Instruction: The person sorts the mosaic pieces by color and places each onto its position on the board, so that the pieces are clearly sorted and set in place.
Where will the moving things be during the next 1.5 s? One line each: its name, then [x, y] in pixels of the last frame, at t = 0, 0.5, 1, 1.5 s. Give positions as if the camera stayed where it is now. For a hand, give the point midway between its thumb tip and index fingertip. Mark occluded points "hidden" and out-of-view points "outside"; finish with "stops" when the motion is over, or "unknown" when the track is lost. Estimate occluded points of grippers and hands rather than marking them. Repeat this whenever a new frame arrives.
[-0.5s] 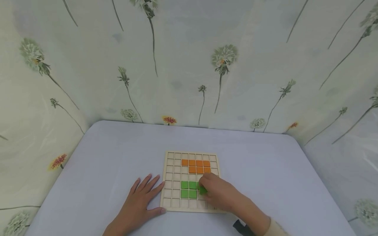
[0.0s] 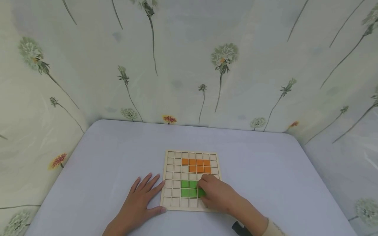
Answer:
right hand: [207, 191] [204, 193] [200, 192] [193, 189]

